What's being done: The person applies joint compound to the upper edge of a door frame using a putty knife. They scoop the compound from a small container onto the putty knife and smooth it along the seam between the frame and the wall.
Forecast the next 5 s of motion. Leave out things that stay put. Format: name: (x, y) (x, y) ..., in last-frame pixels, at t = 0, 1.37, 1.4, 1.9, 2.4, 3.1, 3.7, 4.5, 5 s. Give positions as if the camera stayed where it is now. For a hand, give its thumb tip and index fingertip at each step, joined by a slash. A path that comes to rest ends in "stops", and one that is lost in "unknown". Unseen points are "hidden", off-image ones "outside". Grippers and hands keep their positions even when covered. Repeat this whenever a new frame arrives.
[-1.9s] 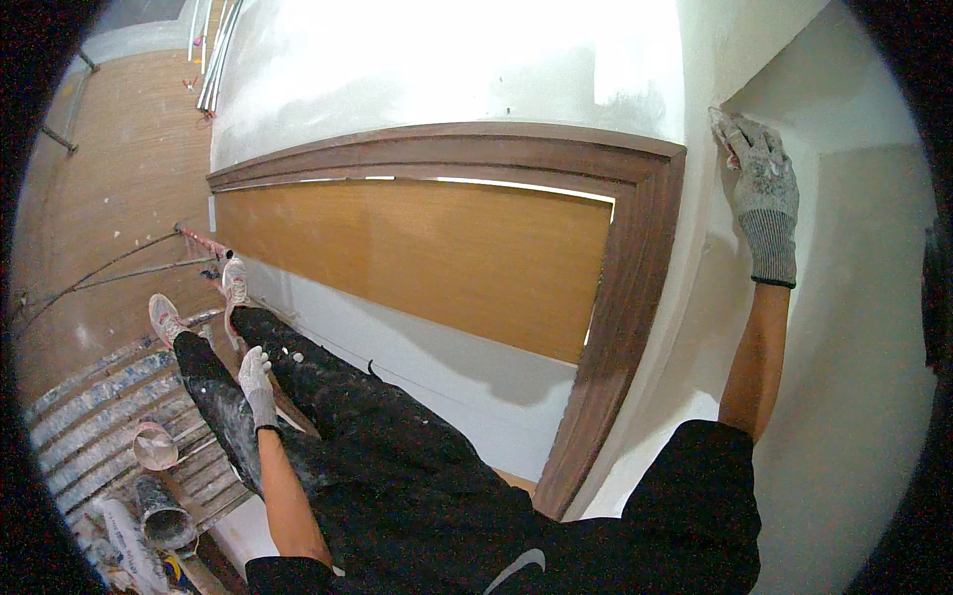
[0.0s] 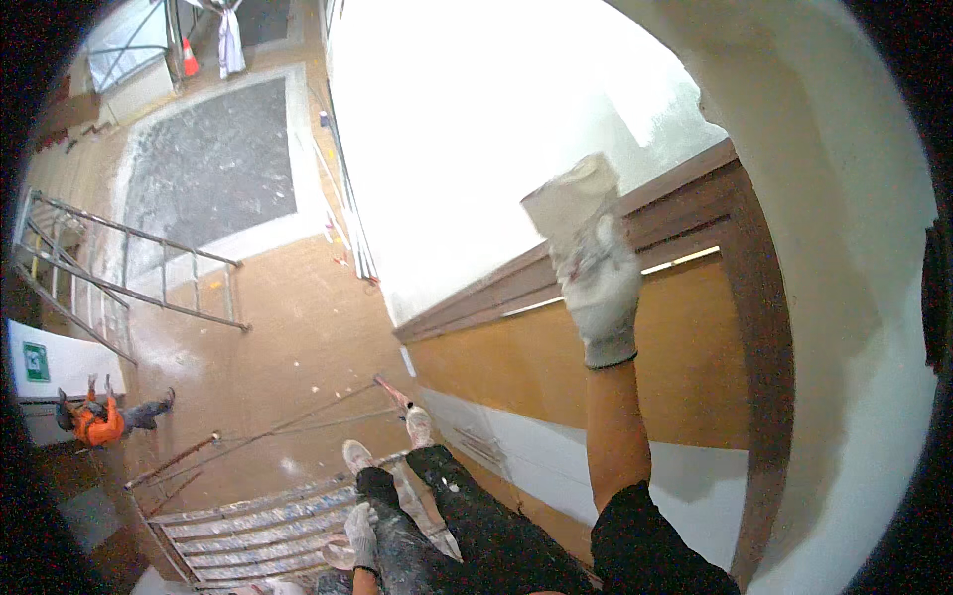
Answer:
wide putty knife: (573, 205) (738, 329) (739, 340) (649, 207) (722, 269) (527, 350) (498, 359) (510, 349) (630, 288)
left hand: (363, 505)/(368, 503) (360, 491)/(365, 487) (364, 487)/(369, 482) (419, 471)/(427, 462) (406, 464)/(410, 455) (521, 430)/(484, 369) (509, 433)/(484, 370) (501, 425)/(501, 439) (404, 479)/(407, 468)
right hand: (613, 223)/(601, 217) (743, 326)/(753, 303) (743, 340)/(757, 321) (681, 249)/(660, 209) (725, 304)/(727, 273) (570, 375)/(552, 358) (539, 396)/(506, 372) (522, 412)/(509, 379) (676, 344)/(656, 304)

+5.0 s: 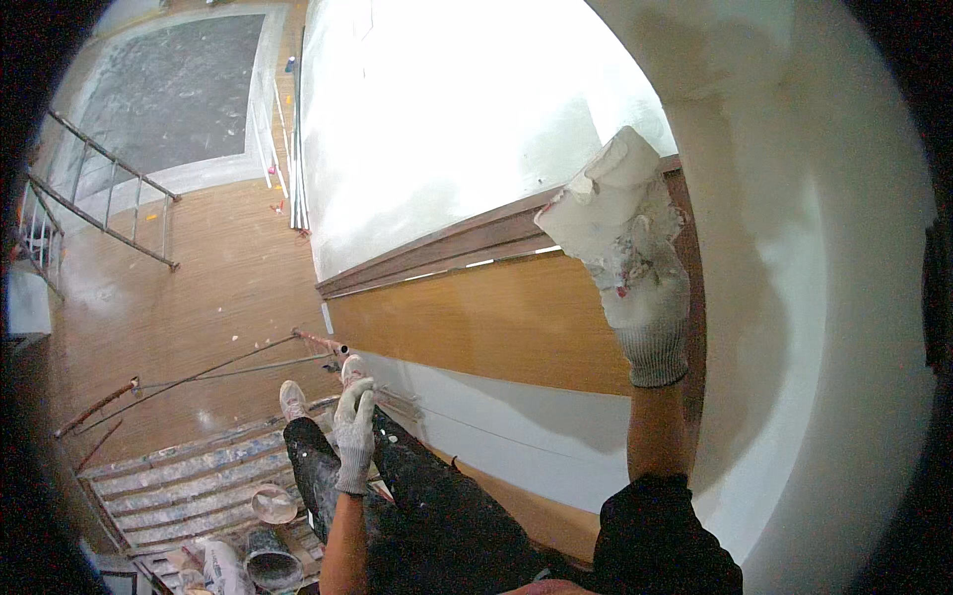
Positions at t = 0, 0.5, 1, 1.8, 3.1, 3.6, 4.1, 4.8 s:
wide putty knife: (610, 208) (751, 128) (687, 121) (637, 135) (721, 239) (718, 111) (656, 114) (654, 113)
left hand: (370, 395)/(371, 385) (366, 437)/(367, 435) (365, 441)/(371, 441) (360, 445)/(364, 442) stops
right hand: (638, 244)/(625, 221) (757, 165)/(765, 110) (689, 123)/(710, 106) (666, 159)/(637, 133) (749, 248)/(736, 219) (730, 132)/(722, 107) (656, 122)/(669, 119) (667, 133)/(669, 121)

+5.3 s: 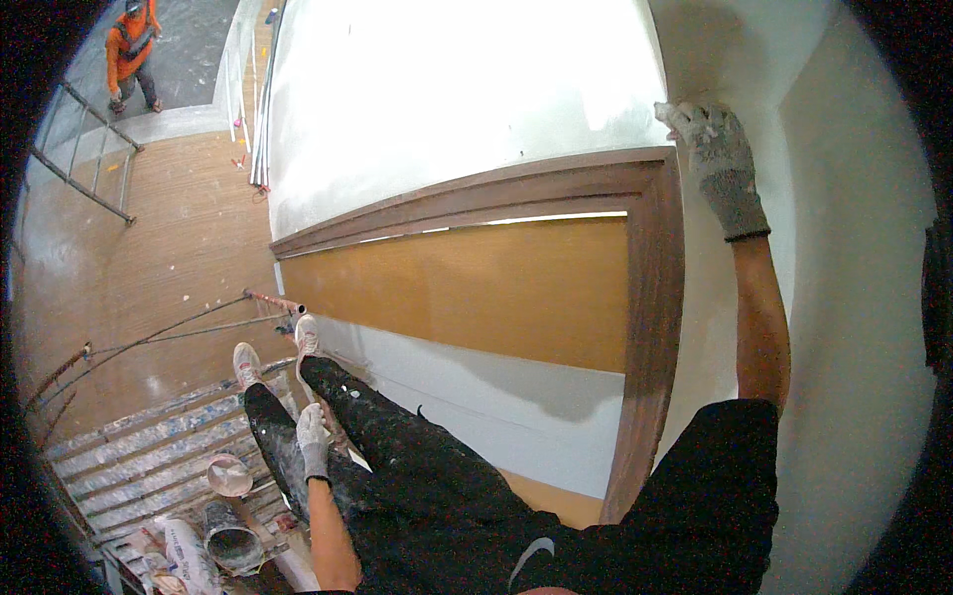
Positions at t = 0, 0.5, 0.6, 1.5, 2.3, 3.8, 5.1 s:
wide putty knife: (667, 116) (696, 221) (686, 240) (451, 298) (450, 290) (620, 149) (628, 201)
left hand: (317, 408)/(320, 405) (321, 405)/(328, 403) (315, 403)/(322, 401) (392, 363)/(385, 332) (485, 360)/(441, 289) (628, 173)/(636, 172) (601, 223)/(640, 204)
right hand: (678, 134)/(662, 110) (707, 232)/(697, 210) (702, 256)/(697, 237) (496, 317)/(476, 301) (463, 307)/(443, 295) (371, 402)/(362, 404) (345, 421)/(344, 422)

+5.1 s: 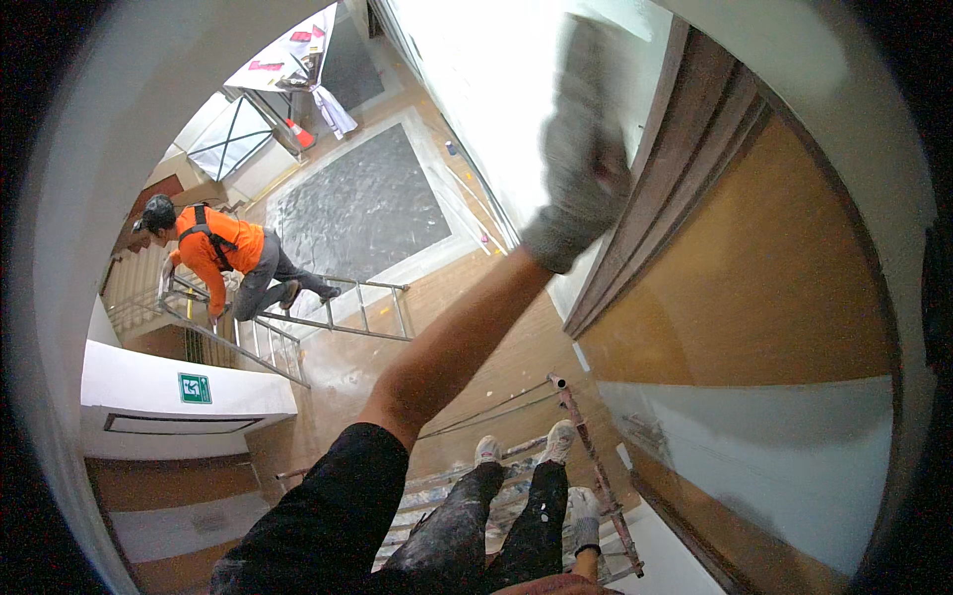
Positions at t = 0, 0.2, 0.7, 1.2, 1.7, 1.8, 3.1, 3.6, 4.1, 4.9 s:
wide putty knife: (590, 62) (471, 4) hidden hidden hidden hidden hidden outside (667, 55) (876, 305)
left hand: (623, 126)/(588, 47) outside (640, 43)/outside outside outside (565, 4)/outside outside (506, 60)/(467, 17) (705, 133)/(694, 48) (772, 277)/(764, 193)
right hand: (571, 491)/(571, 491) (564, 495)/(562, 496) (546, 510)/(545, 510) (531, 508)/(532, 510) (543, 514)/(544, 517) (546, 512)/(547, 516) (537, 509)/(535, 514) (523, 501)/(520, 504) (522, 516)/(519, 518) (526, 512)/(521, 513)

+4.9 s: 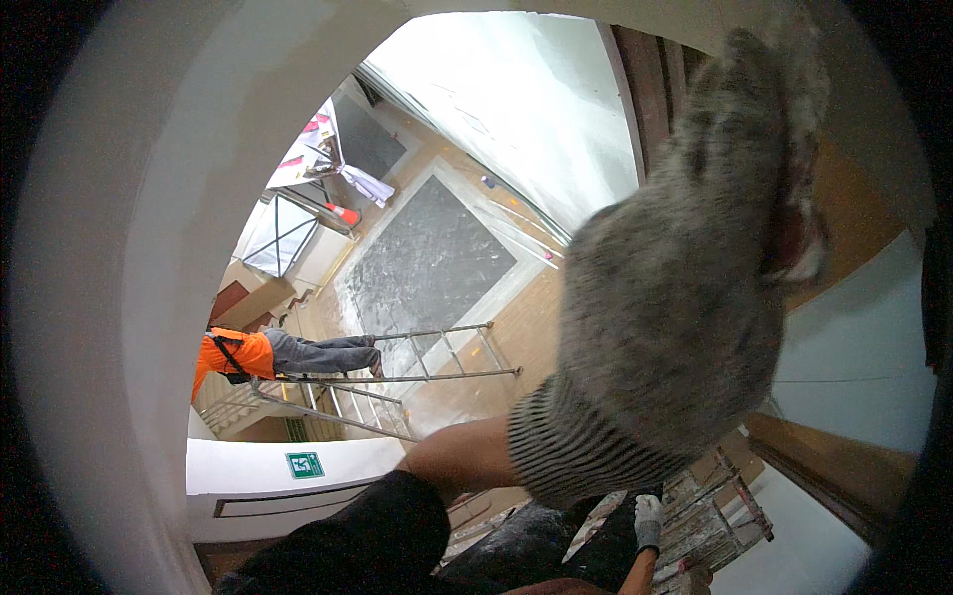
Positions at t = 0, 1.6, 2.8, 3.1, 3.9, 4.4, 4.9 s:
wide putty knife: (800, 134) hidden (600, 180) (628, 172) (446, 82) (415, 20) hidden
left hand: (688, 163)/(660, 109) (667, 265)/(659, 196) (608, 204)/(584, 172) (629, 202)/(615, 171) (473, 82)/(465, 73) (402, 8)/outside outside
right hand: (643, 497)/(638, 500) (645, 477)/(644, 480) unknown

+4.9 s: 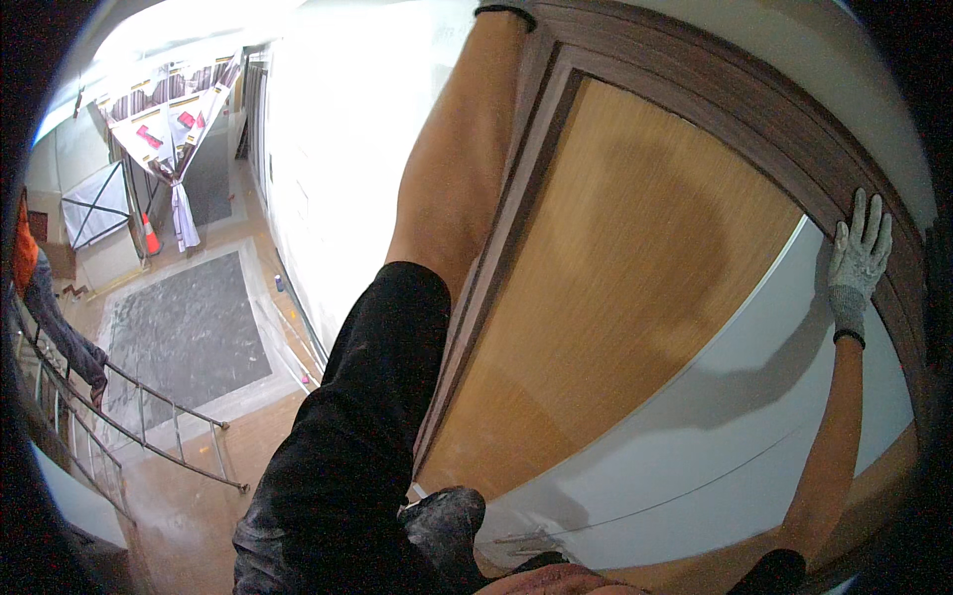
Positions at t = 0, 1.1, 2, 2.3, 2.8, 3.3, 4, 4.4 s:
wide putty knife: hidden (674, 19) (897, 143) (748, 116) (645, 91) (736, 239) (841, 113) hidden
left hand: outside (658, 10)/outside (812, 141)/(801, 114) (758, 184)/(779, 176) (633, 147)/(657, 131) (686, 279)/(697, 254) (455, 384)/(481, 357) (313, 468)/(325, 451)

